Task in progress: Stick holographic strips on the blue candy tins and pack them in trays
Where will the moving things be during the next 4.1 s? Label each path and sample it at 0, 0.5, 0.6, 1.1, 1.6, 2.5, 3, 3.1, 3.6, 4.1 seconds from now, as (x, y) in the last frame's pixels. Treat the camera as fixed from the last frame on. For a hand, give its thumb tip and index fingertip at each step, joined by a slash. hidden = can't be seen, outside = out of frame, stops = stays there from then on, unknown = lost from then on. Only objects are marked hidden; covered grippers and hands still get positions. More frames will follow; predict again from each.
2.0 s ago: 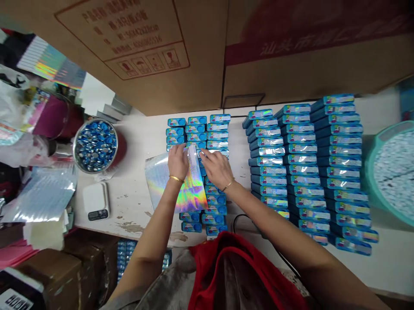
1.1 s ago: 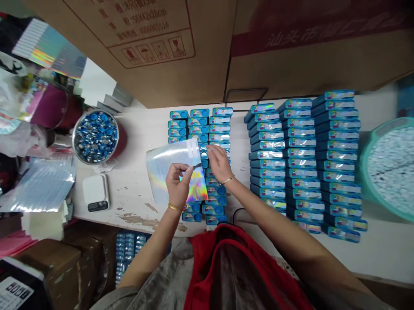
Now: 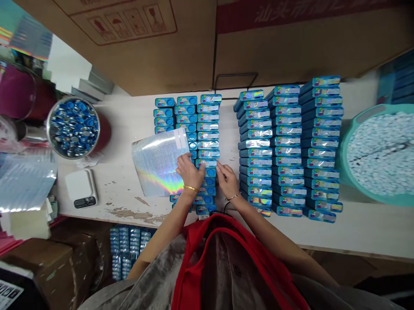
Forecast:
holographic strip: hidden (171, 146) (171, 146) (187, 175) (210, 173) hidden hidden hidden (206, 178) (206, 178)
holographic strip: hidden hidden hidden hidden hidden (165, 148) (166, 153) (165, 167) (210, 192) (209, 184)
left hand: (204, 163)/(193, 156) (168, 134)/(172, 133) (169, 135)/(172, 134) (182, 176)/(179, 178) (204, 174)/(204, 176) (161, 138)/(165, 133) (168, 158)/(170, 158) (168, 169)/(166, 170) (203, 190)/(200, 193) (202, 183)/(196, 180)
right hand: (219, 169)/(214, 163) (180, 152)/(176, 144) (180, 152)/(176, 144) (205, 155)/(198, 150) (220, 173)/(220, 179) (180, 155)/(174, 147) (176, 155)/(172, 148) (176, 153)/(173, 146) (219, 192)/(219, 198) (219, 183)/(220, 180)

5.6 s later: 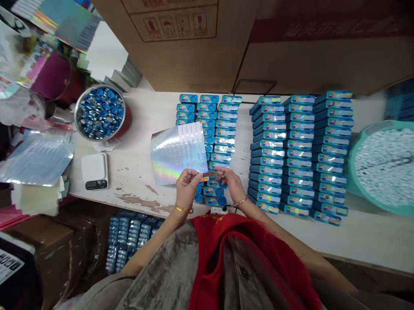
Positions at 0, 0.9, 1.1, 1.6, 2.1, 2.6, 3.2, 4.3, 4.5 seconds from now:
holographic strip: (210, 174) (221, 182) (219, 182) (220, 182) (220, 183) (220, 183) (220, 183) hidden hidden
holographic strip: hidden hidden hidden (173, 136) (175, 156) (222, 196) (221, 191) hidden hidden
holographic strip: hidden hidden hidden hidden hidden hidden hidden (168, 138) (168, 168)
left hand: (202, 174)/(197, 177) (215, 180)/(209, 176) (215, 179)/(210, 176) (171, 127)/(174, 128) (177, 161)/(176, 162) (215, 193)/(211, 197) (213, 190)/(209, 188) (168, 142)/(169, 140) (170, 168)/(168, 171)
right hand: (225, 167)/(214, 169) (231, 183)/(230, 179) (232, 185)/(225, 183) (184, 144)/(181, 136) (184, 144)/(182, 136) (230, 196)/(229, 204) (228, 192)/(226, 191) (181, 146)/(180, 137) (181, 146)/(180, 138)

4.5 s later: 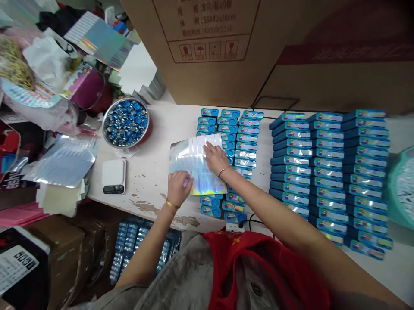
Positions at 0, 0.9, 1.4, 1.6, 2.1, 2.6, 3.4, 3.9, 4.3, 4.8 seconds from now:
row of blue candy tins: (245, 164) (245, 164) (245, 164) (245, 164) (245, 164) (241, 161) (245, 161) (246, 162) (251, 163) (253, 168)
holographic strip: (191, 177) (253, 230) (246, 217) (243, 216) hidden hidden hidden hidden hidden hidden
left hand: (193, 177)/(190, 180) (251, 228)/(240, 229) (238, 217)/(236, 219) (238, 215)/(230, 211) (242, 227)/(246, 198) (235, 216)/(246, 190) (247, 224)/(255, 189) (257, 224)/(266, 191) (263, 222)/(270, 192) (250, 229)/(248, 203)
right hand: (203, 156)/(202, 148) (261, 228)/(258, 229) (255, 218)/(255, 222) (255, 218)/(251, 211) (257, 177)/(264, 160) (239, 125)/(243, 112) (241, 128)/(244, 116) (239, 131)/(245, 117) (245, 132)/(249, 118) (241, 172)/(237, 159)

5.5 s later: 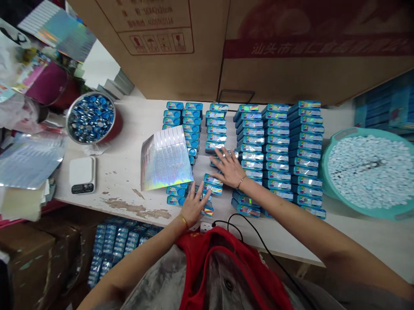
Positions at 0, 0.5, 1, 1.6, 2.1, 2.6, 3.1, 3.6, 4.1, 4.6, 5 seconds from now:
holographic sticker sheet: (166, 159) (166, 159) (166, 159) (166, 162) (171, 177) (186, 173) stops
row of blue candy tins: (217, 160) (218, 160) (221, 159) (232, 160) stops
holographic strip: hidden hidden hidden hidden hidden hidden (172, 153) (176, 130) (192, 110) stops
left hand: (202, 210)/(210, 189) (221, 212)/(228, 188) unknown
right hand: (212, 174)/(210, 158) (208, 154)/(208, 138) (202, 121)/(203, 111) (194, 132)/(196, 118) (170, 141)/(173, 145) (182, 139)/(185, 142) (181, 140)/(183, 142) (180, 127)/(181, 136) (199, 105)/(199, 113) (200, 111)/(200, 108) (186, 128)/(185, 122)

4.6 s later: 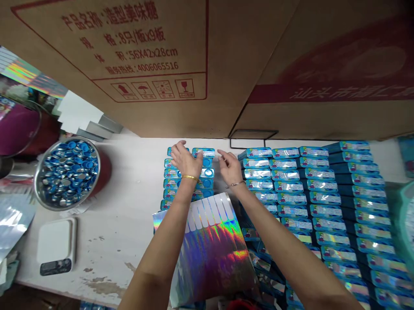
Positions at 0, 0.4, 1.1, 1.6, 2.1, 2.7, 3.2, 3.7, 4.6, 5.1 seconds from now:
holographic sticker sheet: (206, 248) (206, 248) (204, 253) (203, 252) (203, 252) (203, 252) (205, 257) (201, 288) (200, 250) (202, 245)
holographic strip: hidden hidden (177, 238) (205, 177) (207, 163) stops
left hand: (200, 150)/(189, 143) (184, 181)/(187, 180) (175, 243)/(175, 244) (197, 173)/(193, 177) (198, 162)/(196, 161) (182, 186)/(184, 182) (168, 222)/(174, 216) (155, 247)/(152, 249) (173, 216)/(166, 215) (173, 211)/(173, 213)
right hand: (217, 158)/(215, 151) (204, 191)/(201, 178) (190, 212)/(189, 209) (212, 176)/(216, 185) (214, 162)/(215, 166) (204, 189)/(205, 179) (182, 218)/(184, 217) (188, 225)/(181, 220) (178, 244)/(185, 229) (176, 250)/(175, 225)

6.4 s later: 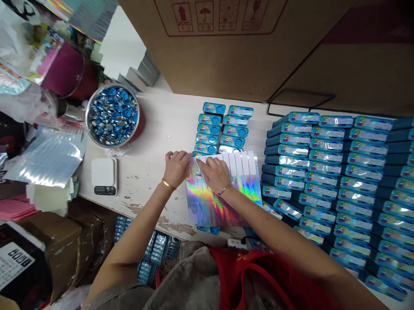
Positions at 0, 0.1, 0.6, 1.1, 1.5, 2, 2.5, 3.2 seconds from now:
holographic sticker sheet: (224, 189) (222, 191) (220, 193) (218, 193) (218, 193) (218, 193) (215, 196) (217, 198)
holographic strip: (192, 167) (193, 168) (190, 182) (215, 161) (242, 130) (237, 129) (236, 133) (236, 133)
left hand: (190, 161)/(194, 156) (189, 163)/(193, 159) (187, 186)/(187, 185) (206, 156)/(201, 159) (231, 124)/(230, 128) (233, 123)/(219, 112) (178, 162)/(181, 157) (176, 193)/(175, 193)
right hand: (202, 168)/(196, 160) (201, 169)/(195, 162) (198, 169)/(195, 161) (225, 161)/(223, 170) (254, 129)/(255, 139) (247, 134)/(243, 129) (204, 164)/(196, 156) (196, 169)/(189, 162)

